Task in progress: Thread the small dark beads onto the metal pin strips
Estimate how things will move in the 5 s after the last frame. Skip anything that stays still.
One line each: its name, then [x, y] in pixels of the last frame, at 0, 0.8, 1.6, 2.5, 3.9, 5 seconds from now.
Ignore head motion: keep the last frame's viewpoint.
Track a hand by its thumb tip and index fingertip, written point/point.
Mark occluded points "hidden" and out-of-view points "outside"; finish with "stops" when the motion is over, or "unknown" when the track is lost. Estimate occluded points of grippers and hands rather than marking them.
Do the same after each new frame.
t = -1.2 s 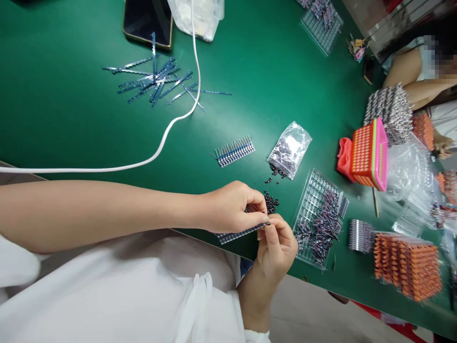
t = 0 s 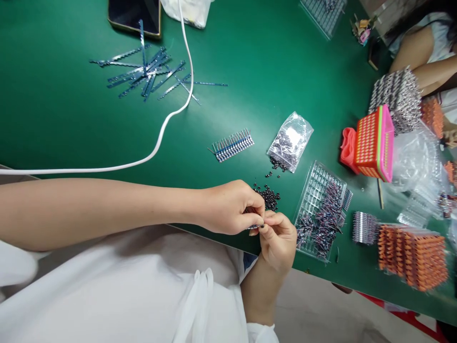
blue and silver metal pin strip: [250, 228] [246, 221] [251, 225] [252, 199] stops
left hand: [259, 220]/[256, 233] [267, 211]/[262, 219] [267, 219]/[263, 227] [271, 189]/[265, 192] [268, 184]/[266, 187] [268, 186]/[266, 190]
right hand: [263, 225]/[265, 224] [268, 215]/[268, 212] [274, 225]/[268, 223] [317, 227]/[320, 222] [269, 212]/[265, 203] [265, 212]/[263, 205]

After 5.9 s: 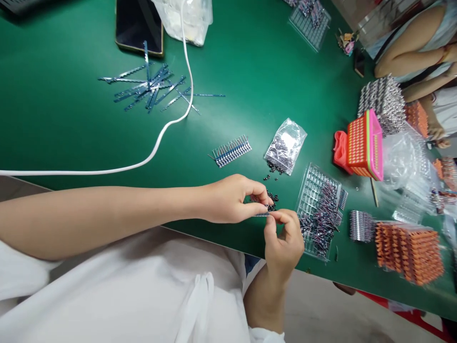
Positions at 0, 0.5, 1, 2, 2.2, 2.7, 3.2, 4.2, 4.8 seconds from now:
blue and silver metal pin strip: [256, 215] [263, 222] [256, 217] [257, 219] [257, 219] [257, 220] [252, 224] [248, 228] [249, 228]
left hand: [267, 212]/[268, 212] [272, 221]/[273, 224] [270, 223]/[272, 227] [272, 213]/[268, 215] [272, 212]/[268, 215] [272, 212]/[267, 216] [269, 215]/[264, 217] stops
right hand: [270, 216]/[268, 216] [278, 218]/[280, 217] [275, 216]/[279, 214] [274, 218]/[274, 221] stops

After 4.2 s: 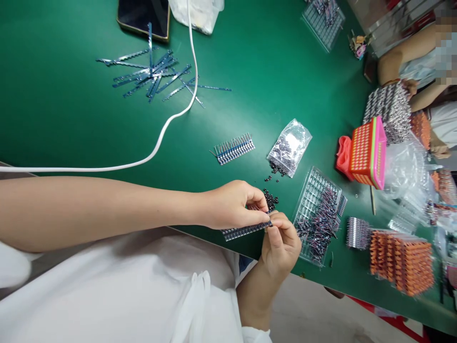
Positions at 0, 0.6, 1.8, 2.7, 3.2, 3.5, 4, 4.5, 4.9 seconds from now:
blue and silver metal pin strip: [246, 231] [248, 230] [247, 232] [255, 228] [257, 226] [246, 231] [243, 232] stops
left hand: [268, 219]/[262, 222] [268, 220]/[262, 223] [268, 221]/[262, 225] [270, 223]/[265, 226] [269, 221]/[265, 224] [266, 224]/[260, 226] [264, 224]/[257, 230] stops
right hand: [273, 226]/[270, 226] [273, 225]/[271, 225] [273, 227]/[272, 226] [273, 229]/[273, 229] [272, 226]/[271, 227] [269, 227]/[267, 227] [264, 227]/[264, 225] stops

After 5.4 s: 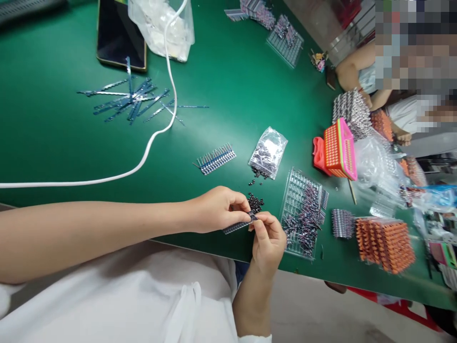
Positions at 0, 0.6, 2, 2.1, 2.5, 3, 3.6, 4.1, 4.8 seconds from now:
blue and silver metal pin strip: [239, 225] [238, 218] [237, 211] [237, 216] [244, 228] [243, 227] [240, 228] [241, 226] [244, 226]
left hand: [249, 218]/[246, 221] [251, 209]/[245, 213] [250, 203]/[246, 206] [250, 209]/[247, 210] [256, 220]/[251, 220] [255, 225]/[250, 224] [256, 222]/[248, 222] [256, 219]/[249, 220] [254, 223]/[250, 223]
right hand: [256, 221]/[254, 219] [305, 230]/[305, 227] [254, 217]/[250, 216] [255, 218]/[253, 218] [260, 221]/[261, 220] stops

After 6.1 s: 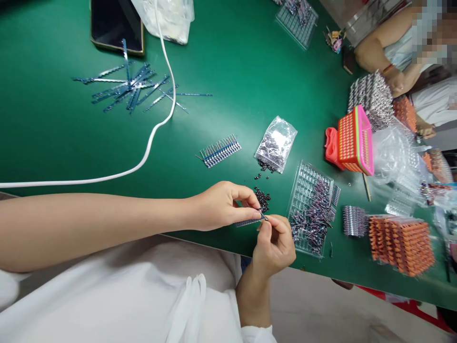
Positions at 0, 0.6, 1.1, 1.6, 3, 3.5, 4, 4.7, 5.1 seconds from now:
blue and silver metal pin strip: [248, 222] [247, 223] [247, 222] [244, 223] [240, 228] [237, 233] stops
left hand: [262, 216]/[257, 216] [261, 215]/[257, 216] [260, 215]/[256, 216] [259, 217]/[255, 217] [259, 219]/[253, 220] [258, 221]/[251, 223] [256, 221]/[250, 222] [255, 222]/[249, 224] [253, 222]/[248, 226]
right hand: [265, 221]/[264, 221] [265, 222]/[263, 221] [264, 221]/[262, 221] [262, 221]/[261, 221] [262, 224]/[262, 223] [262, 225]/[259, 224] [262, 225]/[258, 225] [259, 227]/[258, 225] [258, 227]/[255, 225]

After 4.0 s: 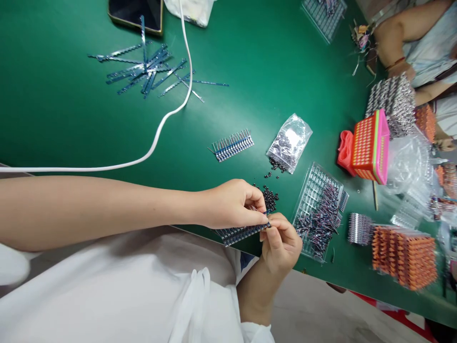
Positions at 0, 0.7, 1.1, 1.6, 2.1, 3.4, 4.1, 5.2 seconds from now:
blue and silver metal pin strip: [243, 233] [243, 232] [243, 231] [240, 233] [238, 233] [252, 225] [255, 210] [252, 205]
left hand: [267, 222]/[259, 222] [265, 223]/[258, 225] [263, 222]/[257, 226] [260, 226]/[254, 230] [259, 225]/[253, 232] [265, 220]/[260, 225] [271, 203]/[262, 204] [267, 198]/[261, 200]
right hand: [271, 227]/[266, 225] [267, 228]/[267, 226] [266, 227]/[263, 225] [262, 228]/[260, 227] [260, 228]/[260, 226] [271, 226]/[266, 223] [325, 226]/[323, 222] [269, 218]/[267, 215]

